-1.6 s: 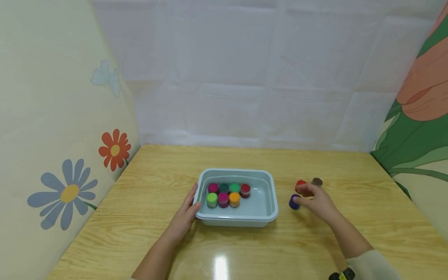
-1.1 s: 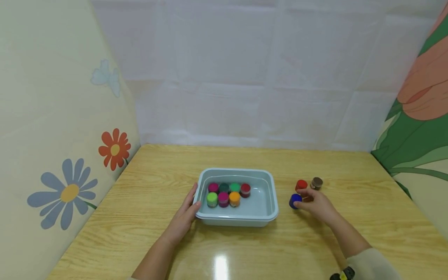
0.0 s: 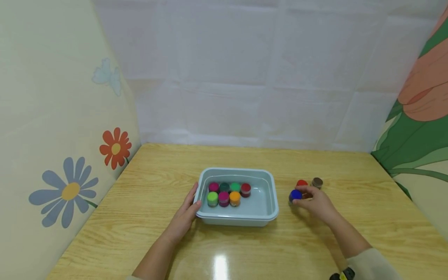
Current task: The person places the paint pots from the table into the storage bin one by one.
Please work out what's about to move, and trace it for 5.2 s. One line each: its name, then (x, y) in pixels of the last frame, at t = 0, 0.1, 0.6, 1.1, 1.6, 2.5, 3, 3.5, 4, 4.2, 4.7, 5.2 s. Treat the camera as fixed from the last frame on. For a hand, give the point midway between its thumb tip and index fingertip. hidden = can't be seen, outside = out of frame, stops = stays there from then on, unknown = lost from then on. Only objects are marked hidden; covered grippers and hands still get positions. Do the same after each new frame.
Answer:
blue paint pot: (295, 197) (295, 194) (288, 182) (266, 179) (249, 187) (245, 196) (245, 198) stops
right hand: (279, 194) (278, 192) (271, 180) (250, 178) (233, 186) (229, 196) (228, 196) (229, 197) (228, 194) (230, 190) (246, 179) (273, 174)

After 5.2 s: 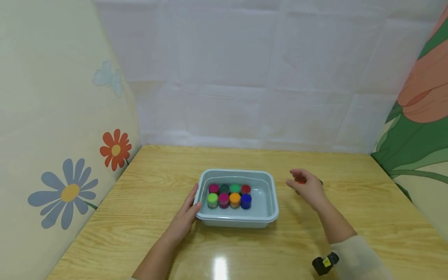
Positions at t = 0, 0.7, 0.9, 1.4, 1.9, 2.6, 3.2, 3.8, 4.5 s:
red paint pot: (301, 188) (301, 188) (302, 187) (302, 187) (299, 184) (288, 177) (264, 178) (242, 190) (231, 201)
right hand: (273, 175) (285, 180) (286, 181) (286, 183) (283, 180) (271, 172) (247, 175) (224, 187) (213, 200)

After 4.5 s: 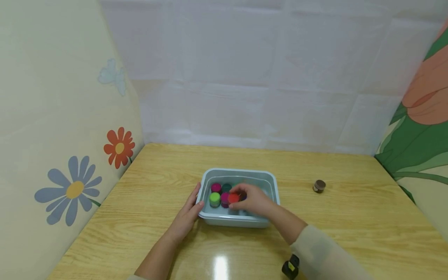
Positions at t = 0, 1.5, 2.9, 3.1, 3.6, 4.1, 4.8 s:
right hand: (215, 199) (213, 204) (234, 186) (245, 180) (275, 173) (293, 174) (301, 179)

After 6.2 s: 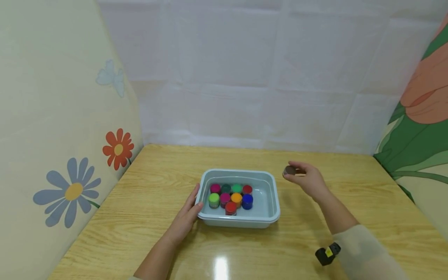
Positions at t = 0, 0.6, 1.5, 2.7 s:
brown paint pot: (289, 171) (264, 180) (244, 199) (242, 205)
right hand: (271, 168) (245, 177) (226, 197) (223, 204)

